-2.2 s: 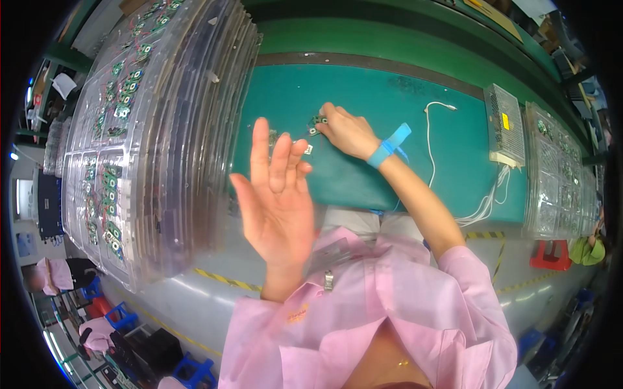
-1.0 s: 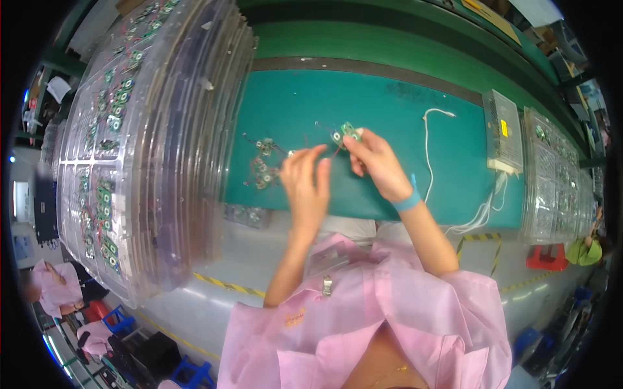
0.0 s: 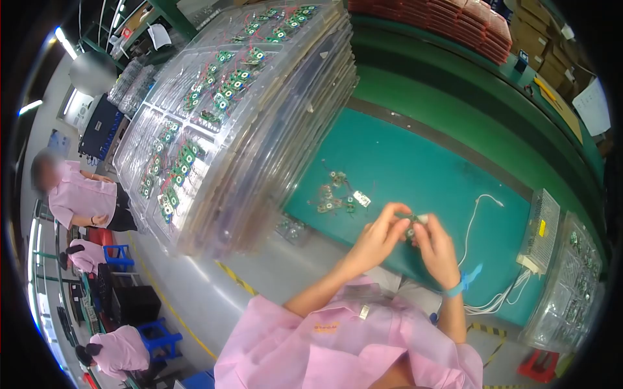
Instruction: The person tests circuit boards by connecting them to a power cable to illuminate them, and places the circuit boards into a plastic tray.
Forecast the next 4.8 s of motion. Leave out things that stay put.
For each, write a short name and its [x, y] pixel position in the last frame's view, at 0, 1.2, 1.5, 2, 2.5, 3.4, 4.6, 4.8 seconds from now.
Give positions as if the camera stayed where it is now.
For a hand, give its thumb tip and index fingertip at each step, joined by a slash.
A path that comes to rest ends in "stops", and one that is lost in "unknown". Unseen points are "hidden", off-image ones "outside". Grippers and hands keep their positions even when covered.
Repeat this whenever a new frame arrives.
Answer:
small green wired circuit board: [415, 221] [122, 170] [132, 168] hidden hidden hidden hidden hidden
small green wired circuit board: [409, 231] [125, 172] [133, 171] hidden hidden hidden hidden hidden
white-backed green wired circuit board: [361, 198] [361, 198] [361, 198] [361, 198] [361, 198] [397, 205] [427, 227] [424, 228]
small green wired circuit board: [350, 204] [350, 204] [350, 204] [350, 204] [350, 204] [350, 204] [414, 226] [411, 223]
left hand: [406, 226]/[408, 218] [123, 168]/[127, 170] [122, 164]/[121, 167] [302, 264]/[306, 252] [363, 229]/[365, 206] [360, 223]/[364, 209] [410, 233]/[415, 222] [407, 234]/[412, 223]
right hand: [415, 229]/[418, 227] [428, 234]/[421, 235] [427, 232]/[420, 233] [414, 230]/[409, 229] [401, 231]/[405, 222] [403, 210]/[411, 205] [425, 232]/[417, 232] [417, 234]/[412, 232]

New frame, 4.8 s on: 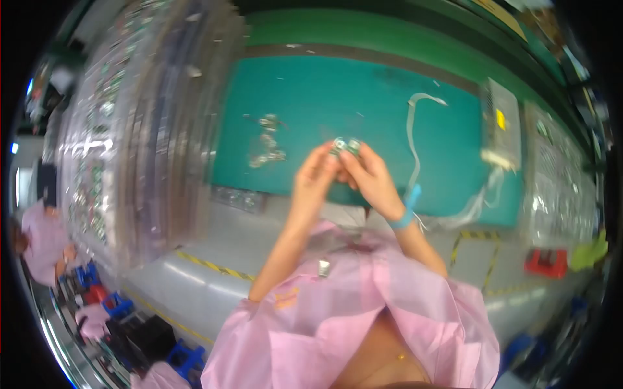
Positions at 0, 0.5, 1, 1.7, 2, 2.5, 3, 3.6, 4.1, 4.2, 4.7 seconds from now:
white-backed green wired circuit board: [352, 147] [348, 144] [253, 198] [67, 184] [72, 186] hidden hidden hidden hidden hidden hidden
small green wired circuit board: [338, 147] [333, 148] [236, 200] [70, 192] [75, 193] hidden hidden hidden hidden hidden hidden
small green wired circuit board: [275, 156] [275, 156] [275, 156] [275, 156] [275, 156] [275, 156] [275, 156] [275, 156] [294, 149] [294, 148] [309, 141]
small green wired circuit board: [259, 159] [259, 159] [259, 159] [259, 159] [259, 159] [259, 159] [259, 159] [259, 159] [281, 156] [279, 158] [262, 154]
left hand: [333, 159]/[336, 146] [326, 156]/[330, 145] [215, 219]/[201, 202] [59, 184]/[65, 194] [64, 188]/[67, 197] [69, 187]/[71, 182] [67, 202]/[68, 194] [237, 217]/[240, 203] [279, 174]/[274, 158] [280, 171]/[273, 157] [262, 166]/[258, 159]
right hand: [346, 156]/[340, 156] [335, 158]/[320, 155] [369, 134]/[350, 133] [362, 140]/[347, 149] [359, 141]/[345, 149] [358, 142]/[346, 151] [357, 144]/[345, 152] [353, 149]/[347, 151] [312, 159]/[312, 146] [303, 154]/[304, 140] [315, 138]/[317, 135]

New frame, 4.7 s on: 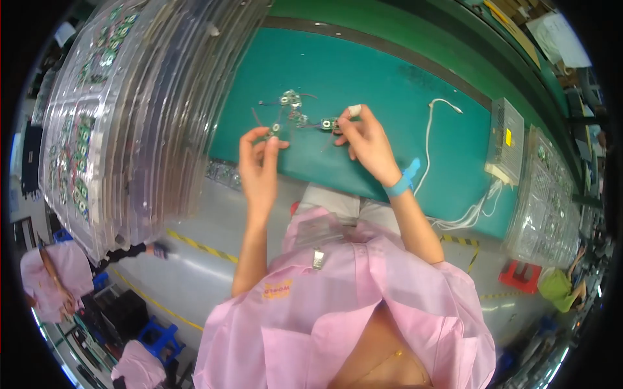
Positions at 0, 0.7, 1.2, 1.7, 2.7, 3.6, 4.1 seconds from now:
small green wired circuit board: [330, 124] [357, 157] [293, 156] [307, 150] [345, 151] [225, 206] [44, 135]
small green wired circuit board: [274, 130] [340, 165] [288, 163] [302, 158] [340, 159] [223, 211] [42, 143]
small green wired circuit board: [298, 118] [298, 118] [297, 117] [318, 137] [355, 143] [221, 209] [40, 131]
left hand: [277, 143]/[273, 135] [339, 155]/[341, 149] [284, 151]/[287, 146] [294, 144]/[297, 142] [342, 146]/[341, 142] [215, 222]/[208, 196] [30, 137]/[37, 135]
right hand: [338, 123]/[339, 120] [366, 145]/[359, 129] [314, 123]/[318, 112] [340, 126]/[346, 117] [358, 151]/[359, 138] [372, 143]/[367, 138] [372, 145]/[367, 143]

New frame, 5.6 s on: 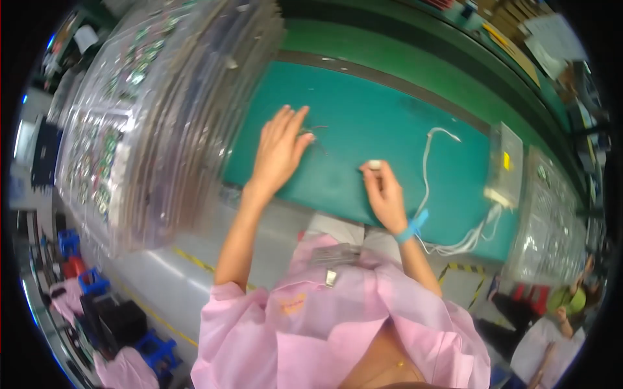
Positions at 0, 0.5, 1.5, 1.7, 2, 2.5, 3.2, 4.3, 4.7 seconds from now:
small green wired circuit board: [304, 140] [304, 140] [292, 143] [294, 140] [324, 150] [343, 155] [330, 181] [80, 93] [93, 94]
small green wired circuit board: [310, 139] [310, 139] [341, 140] [349, 138] [349, 143] [354, 154] [334, 182] [82, 90] [96, 90]
left hand: [309, 138]/[307, 115] [297, 160]/[289, 137] [292, 152]/[291, 149] [296, 151]/[296, 147] [324, 160]/[321, 156] [341, 168]/[336, 160] [319, 188]/[318, 179] [73, 94]/[75, 99] [86, 87]/[82, 90]
right hand: [371, 175]/[369, 169] [358, 173]/[361, 165] [351, 144]/[348, 143] [362, 146]/[355, 142] [354, 156]/[349, 150] [352, 165]/[348, 160] [337, 191]/[340, 185] [359, 174]/[355, 174] [358, 173]/[354, 173]

